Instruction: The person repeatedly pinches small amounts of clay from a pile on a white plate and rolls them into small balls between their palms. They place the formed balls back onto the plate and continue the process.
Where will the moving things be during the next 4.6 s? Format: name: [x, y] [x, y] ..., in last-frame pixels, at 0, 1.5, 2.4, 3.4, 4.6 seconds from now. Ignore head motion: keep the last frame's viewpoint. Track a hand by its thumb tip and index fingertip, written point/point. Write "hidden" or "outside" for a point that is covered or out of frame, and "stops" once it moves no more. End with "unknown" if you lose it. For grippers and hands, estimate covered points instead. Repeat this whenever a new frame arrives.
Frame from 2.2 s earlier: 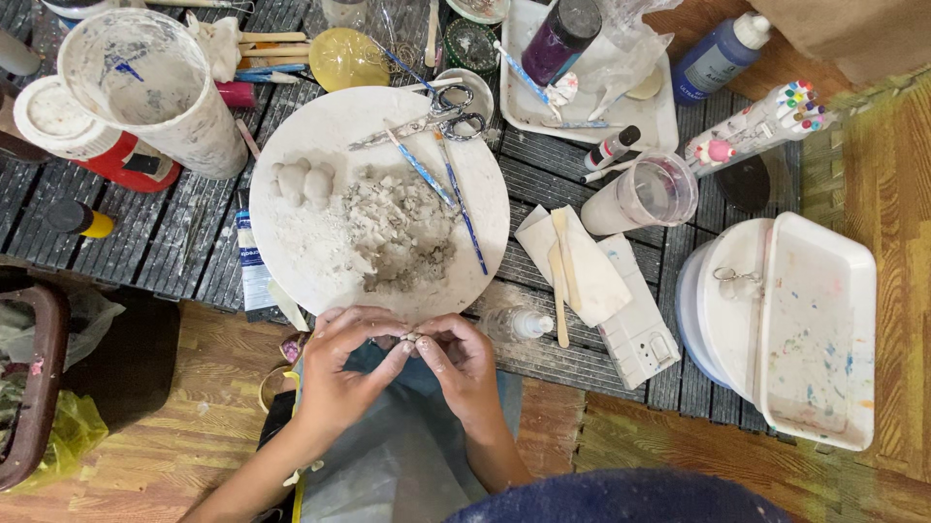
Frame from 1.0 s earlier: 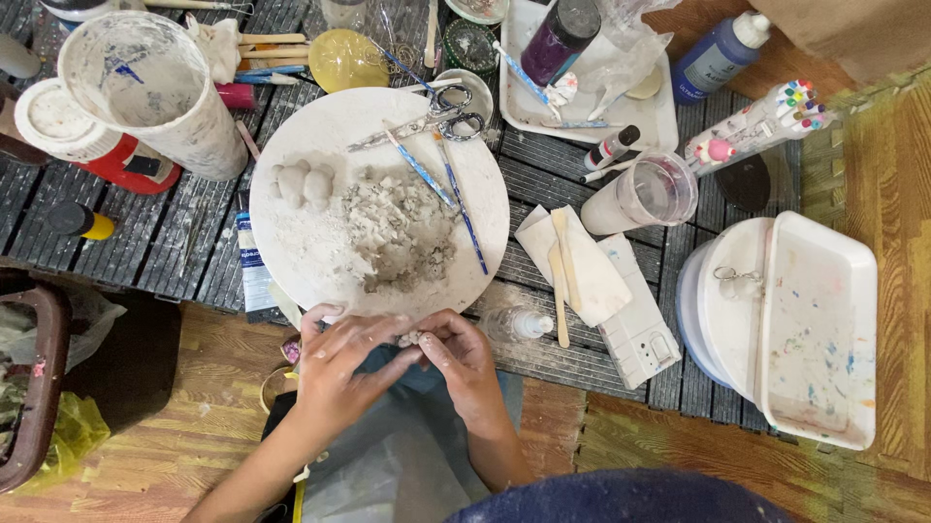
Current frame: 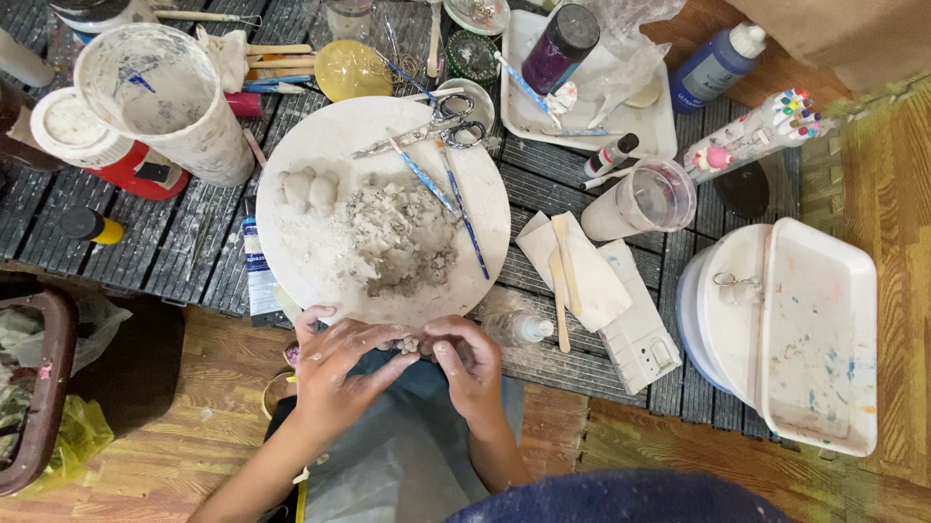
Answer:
small gray clay piece: [409, 346] [446, 288] [401, 288] [387, 300] [384, 309]
round white plate: [383, 214] [392, 235] [390, 227] stops
figure of joined clay balls: [308, 189] [318, 235] [378, 305] [368, 319] [368, 319]
left hand: [412, 359]/[400, 332] [329, 260]/[307, 199] [402, 323]/[381, 268] [389, 312]/[389, 285] [384, 321]/[381, 289]
right hand: [438, 344]/[433, 331] [448, 296]/[453, 279] [405, 303]/[410, 281] [396, 314]/[405, 293] [394, 320]/[400, 292]

